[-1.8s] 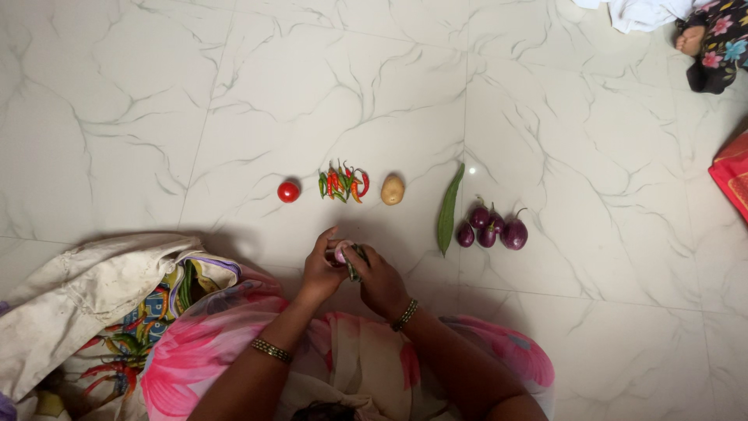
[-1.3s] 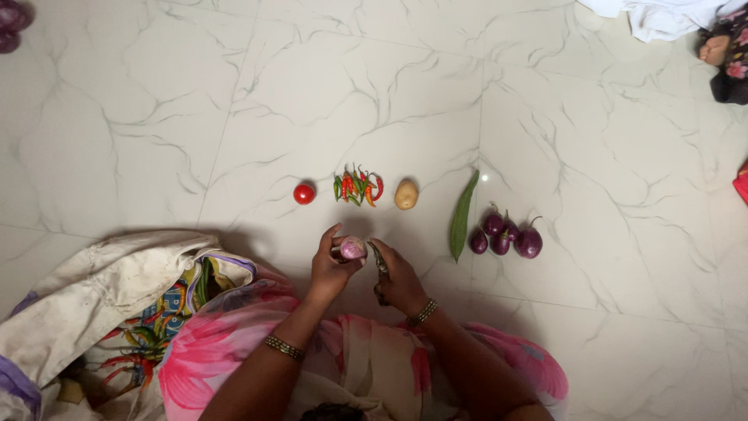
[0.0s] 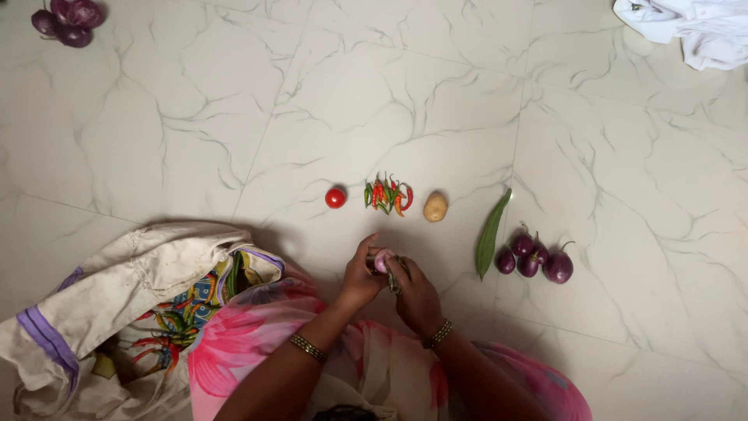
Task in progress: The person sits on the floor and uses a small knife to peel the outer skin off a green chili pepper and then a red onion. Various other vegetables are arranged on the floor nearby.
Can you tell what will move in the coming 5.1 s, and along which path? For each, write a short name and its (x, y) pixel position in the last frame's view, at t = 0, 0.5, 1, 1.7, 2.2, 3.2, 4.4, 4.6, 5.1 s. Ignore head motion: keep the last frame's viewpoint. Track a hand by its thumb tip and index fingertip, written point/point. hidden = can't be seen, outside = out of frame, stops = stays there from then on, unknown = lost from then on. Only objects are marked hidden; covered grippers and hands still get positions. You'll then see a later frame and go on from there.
small checkered cloth: (394, 276) (403, 275) (398, 298) (393, 278) (394, 298) (395, 301) (423, 274) (408, 277) (401, 283)
left hand: (394, 278)/(377, 235) (389, 274)/(370, 232) (389, 280)/(374, 234) (393, 282)/(382, 234) (395, 287)/(383, 240) (396, 285)/(389, 248) (394, 280)/(378, 242) stops
right hand: (400, 283)/(389, 256) (405, 286)/(400, 251) (398, 282)/(391, 253) (396, 281)/(392, 253) (387, 292)/(390, 254) (385, 289)/(392, 255) (420, 272)/(429, 241) (409, 281)/(401, 256) (403, 285)/(398, 255)

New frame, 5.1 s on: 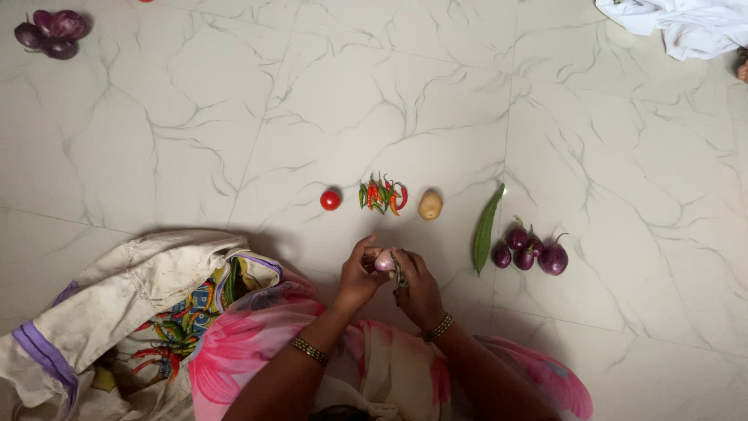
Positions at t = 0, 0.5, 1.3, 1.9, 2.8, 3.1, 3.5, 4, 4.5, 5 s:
small checkered cloth: (401, 277) (401, 280) (397, 297) (393, 277) (393, 275) (406, 300) (398, 281) (405, 290) (404, 310) (394, 289)
left hand: (393, 273)/(374, 237) (394, 279)/(378, 238) (393, 280)/(377, 237) (389, 275)/(371, 235) (390, 283)/(379, 246) (394, 273)/(382, 239) (391, 272)/(387, 244) (388, 256)/(376, 233) (399, 276)/(389, 240) (390, 265)/(378, 232)
right hand: (403, 279)/(397, 249) (399, 280)/(393, 249) (394, 279)/(393, 250) (402, 286)/(387, 254) (405, 286)/(389, 262) (408, 283)/(404, 254) (404, 291)/(387, 268) (410, 279)/(411, 249) (404, 286)/(402, 258) (400, 297)/(392, 264)

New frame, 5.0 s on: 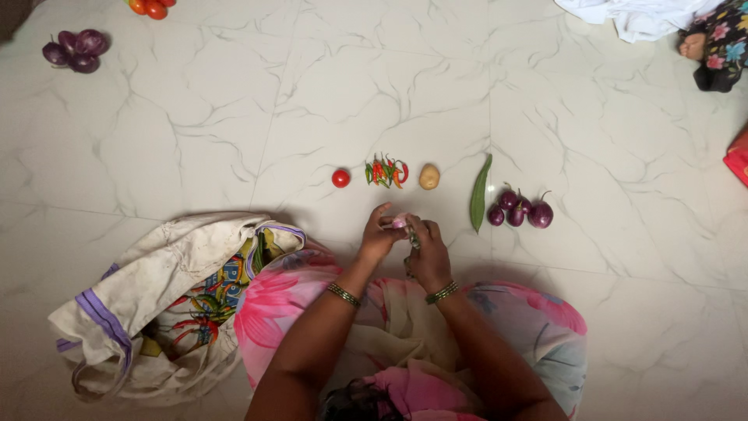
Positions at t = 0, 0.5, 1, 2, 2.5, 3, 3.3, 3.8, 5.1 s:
small checkered cloth: (413, 240) (415, 263) (410, 232) (406, 233) (411, 258) (411, 223) (414, 251) (408, 235) (409, 243)
right hand: (418, 248)/(410, 217) (415, 239)/(415, 216) (418, 247)/(410, 214) (414, 245)/(405, 218) (410, 232)/(413, 216) (414, 243)/(403, 213) (416, 237)/(413, 208) (411, 253)/(405, 214) (414, 244)/(410, 210)

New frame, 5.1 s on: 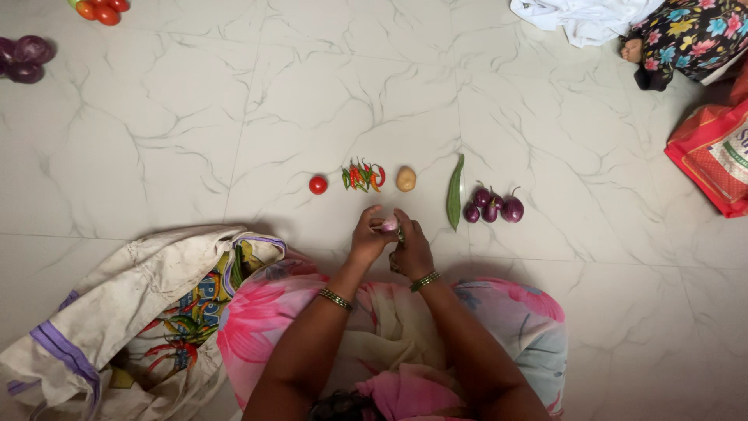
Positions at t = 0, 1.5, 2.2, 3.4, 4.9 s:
red onion: (389, 223) (387, 238) (386, 236) (398, 242) (407, 242)
small checkered cloth: (399, 243) (406, 278) (408, 274) (417, 246) (417, 268)
left hand: (397, 235)/(380, 208) (390, 237)/(373, 223) (389, 237)/(371, 222) (396, 244)/(383, 227) (410, 253)/(394, 227)
right hand: (403, 245)/(397, 210) (406, 271)/(399, 247) (410, 263)/(407, 239) (420, 262)/(417, 229) (412, 251)/(413, 226)

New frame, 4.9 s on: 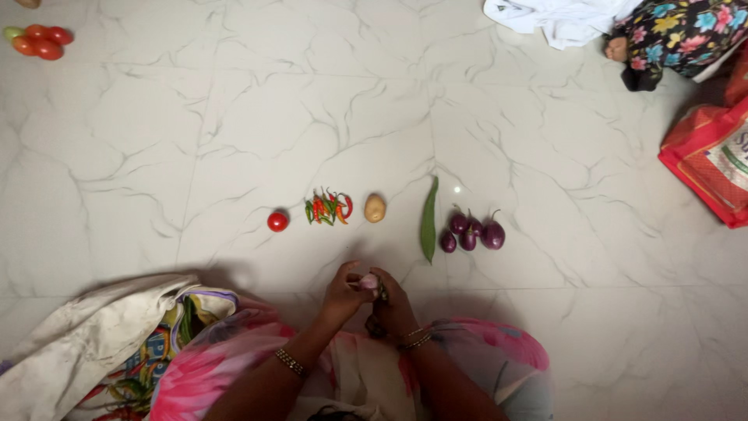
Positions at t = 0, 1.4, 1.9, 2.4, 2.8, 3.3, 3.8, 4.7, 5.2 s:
red onion: (369, 282) (394, 221) (405, 184) stops
small checkered cloth: (378, 315) (397, 247) (407, 206) (426, 217) (486, 283) (557, 375) outside (516, 347) (488, 313)
left hand: (374, 293)/(358, 263) (352, 272)/(338, 254) (361, 271)/(348, 256) (365, 282)/(355, 267) (388, 327)/(379, 300) (397, 375)/(390, 368) outside (416, 385)/(399, 385) (395, 375)/(383, 374)
right hand: (373, 294)/(372, 268) (387, 233)/(396, 211) (405, 197)/(408, 176) (425, 203)/(426, 175) (480, 263)/(488, 238) (569, 355)/(571, 340) (594, 400)/(597, 383) (599, 395)/(596, 375) (492, 316)/(486, 300)

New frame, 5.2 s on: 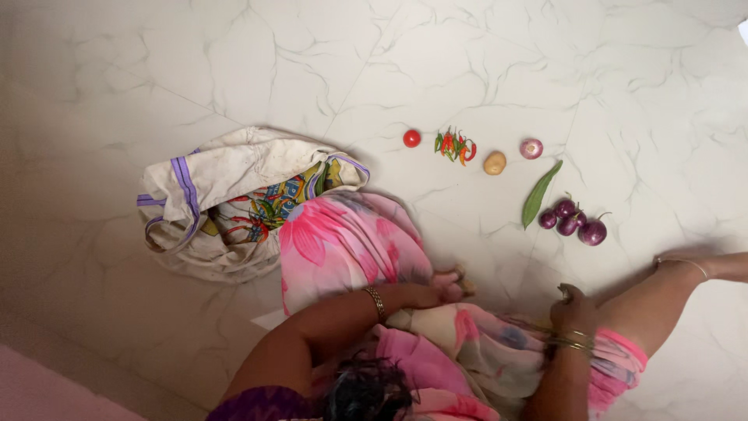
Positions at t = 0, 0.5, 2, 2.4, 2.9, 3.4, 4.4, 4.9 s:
small checkered cloth: (567, 295) (642, 376) (474, 276) (472, 276) stops
left hand: (460, 299)/(447, 298) (453, 294)/(443, 292) (371, 193)/(372, 186) (246, 211)/(238, 210) (287, 205)/(261, 187) (284, 209)/(282, 190) (257, 201)/(249, 202) (242, 201)/(243, 199)
right hand: (570, 298)/(569, 282) (631, 349)/(639, 352) (468, 277)/(470, 267) (467, 277)/(469, 270) (465, 280)/(468, 272) stops

